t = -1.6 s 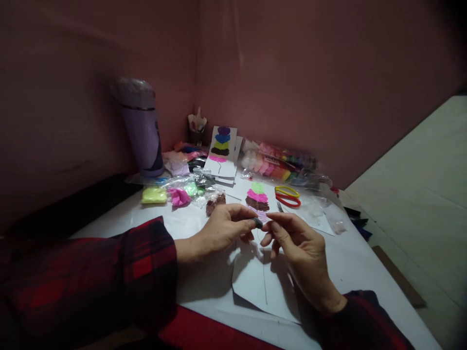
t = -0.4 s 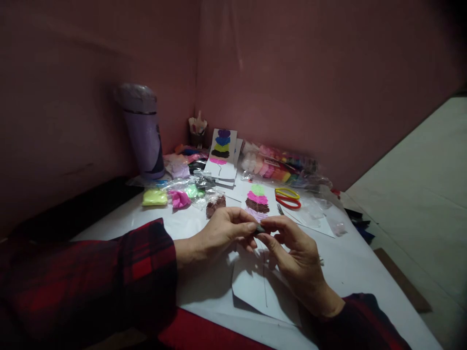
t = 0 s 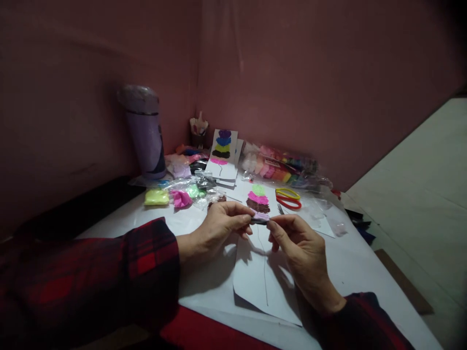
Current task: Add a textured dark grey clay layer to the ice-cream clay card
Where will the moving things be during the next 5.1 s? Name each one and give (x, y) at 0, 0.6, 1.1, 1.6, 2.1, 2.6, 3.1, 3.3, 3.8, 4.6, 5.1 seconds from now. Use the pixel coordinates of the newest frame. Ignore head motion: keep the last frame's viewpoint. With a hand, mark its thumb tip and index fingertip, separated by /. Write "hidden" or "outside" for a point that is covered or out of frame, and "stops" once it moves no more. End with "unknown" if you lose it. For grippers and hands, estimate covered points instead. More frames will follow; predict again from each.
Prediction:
left hand: (257, 218)/(255, 216) (269, 223)/(262, 227) (262, 218)/(258, 217) (266, 223)/(262, 225) (258, 218)/(258, 217) (267, 222)/(259, 231) (268, 224)/(260, 229) (268, 222)/(259, 229) (257, 218)/(253, 219) (269, 224)/(263, 228) (259, 219)/(256, 218)
right hand: (269, 222)/(270, 225) (260, 232)/(258, 228) (264, 224)/(266, 220) (261, 232)/(261, 225) (266, 224)/(267, 221) (259, 233)/(259, 224) (261, 233)/(263, 223) (262, 233)/(260, 226) (264, 226)/(269, 227) (260, 234)/(262, 224) (268, 224)/(272, 225)

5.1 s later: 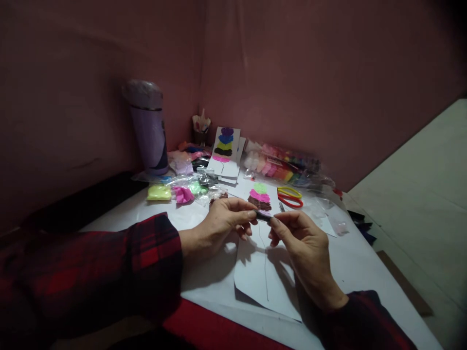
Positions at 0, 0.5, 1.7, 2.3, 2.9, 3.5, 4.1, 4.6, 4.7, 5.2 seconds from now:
dark grey clay piece: (263, 217) (265, 222) (264, 218) (261, 219) (257, 212) (271, 216) (262, 224) stops
left hand: (261, 214)/(259, 214) (270, 223)/(269, 222) (264, 213)/(261, 215) (265, 222)/(258, 220) (263, 216)/(261, 211) (258, 207)/(261, 210) (270, 215)/(265, 224) (272, 215)/(269, 227) (271, 213)/(271, 226) (268, 223)/(261, 222)
right hand: (270, 219)/(274, 221) (262, 229)/(264, 217) (266, 219)/(269, 215) (265, 224)/(267, 218) (280, 221)/(275, 222) (272, 220)/(274, 217) (266, 228)/(264, 226) stops

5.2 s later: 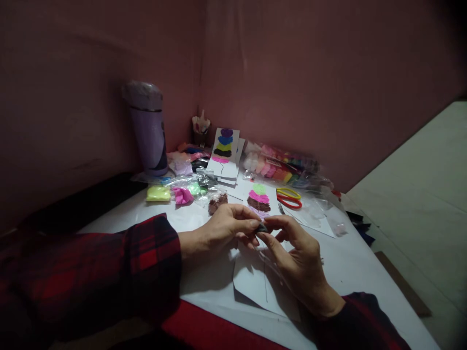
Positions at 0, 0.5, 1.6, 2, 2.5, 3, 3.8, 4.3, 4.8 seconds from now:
dark grey clay piece: (262, 228) (260, 219) (262, 227) (259, 219) (260, 224) (265, 226) (261, 220) (260, 227) (261, 224)
left hand: (267, 224)/(260, 223) (255, 217)/(251, 212) (269, 223)/(263, 226) (258, 215)/(256, 214) (266, 221)/(258, 219) (270, 227)/(268, 220) (259, 217)/(255, 218) (268, 225)/(263, 221) (262, 219)/(256, 226)
right hand: (264, 231)/(264, 224) (268, 224)/(271, 222) (262, 231)/(261, 228) (265, 222)/(268, 223) (263, 228)/(259, 217) (265, 229)/(264, 220) (267, 220)/(270, 223) (259, 232)/(260, 219) (265, 225)/(266, 225)

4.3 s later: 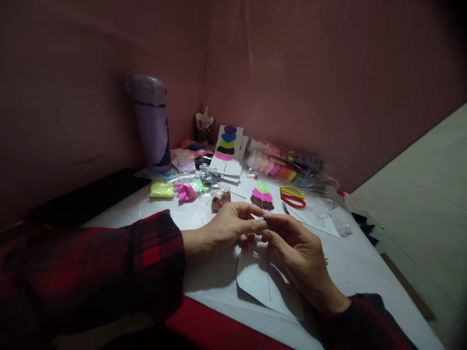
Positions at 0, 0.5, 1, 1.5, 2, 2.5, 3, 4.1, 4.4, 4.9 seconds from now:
dark grey clay piece: (265, 225) (265, 222) (268, 220) (266, 220) (264, 215) (267, 224) (265, 219) (267, 217) (265, 222) (266, 224)
left hand: (273, 223)/(268, 219) (267, 217)/(260, 224) (270, 219)/(262, 219) (277, 221)/(267, 222) (260, 213)/(258, 211) (273, 224)/(264, 227) (266, 219)/(264, 214) (262, 210)/(259, 215) (266, 221)/(263, 219) (271, 224)/(268, 225)
right hand: (264, 230)/(264, 217) (270, 223)/(271, 223) (267, 223)/(269, 216) (266, 225)/(267, 214) (273, 218)/(275, 217) (266, 225)/(268, 217) (271, 219)/(270, 220) (272, 219)/(274, 216) (263, 226)/(265, 217) (267, 225)/(267, 214)

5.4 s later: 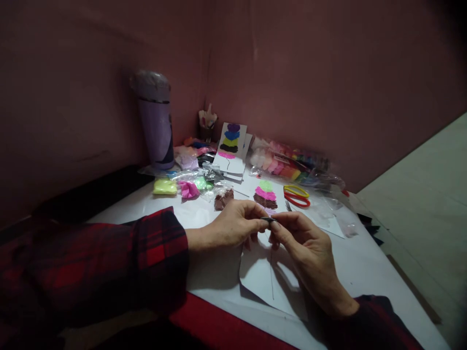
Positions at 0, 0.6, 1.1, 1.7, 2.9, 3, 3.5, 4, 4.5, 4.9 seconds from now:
dark grey clay piece: (269, 223) (271, 224) (271, 222) (273, 224) (271, 219) (272, 219) (273, 225) (271, 218) (272, 218) (268, 209)
left hand: (276, 225)/(270, 224) (275, 225)/(274, 223) (280, 214)/(268, 229) (273, 222)/(272, 218) (270, 215)/(266, 214) (273, 216)/(268, 215) (280, 221)/(278, 216) (279, 218)/(269, 219) (280, 215)/(273, 219) (276, 208)/(271, 212)

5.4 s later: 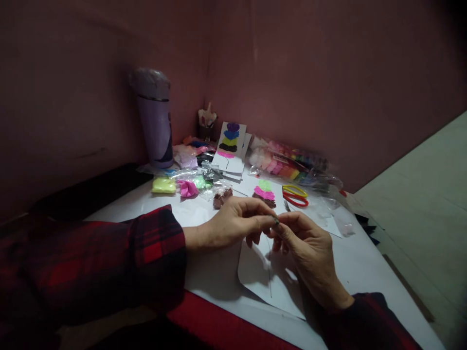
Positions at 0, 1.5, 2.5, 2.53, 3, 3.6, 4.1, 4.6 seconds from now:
dark grey clay piece: (277, 224) (278, 225) (271, 214) (271, 214) (266, 209) (265, 212) stops
left hand: (280, 214)/(276, 218) (285, 226)/(282, 216) (277, 217)/(274, 213) (277, 217)/(274, 213) (271, 218)/(270, 212) (269, 220)/(270, 217) (267, 218)/(271, 216) (268, 219)/(269, 212)
right hand: (272, 220)/(275, 222) (278, 219)/(276, 222) (280, 215)/(279, 225) (280, 215)/(278, 224) (278, 214)/(277, 224) (279, 213)/(277, 226) (278, 213)/(276, 225) (286, 219)/(281, 215)

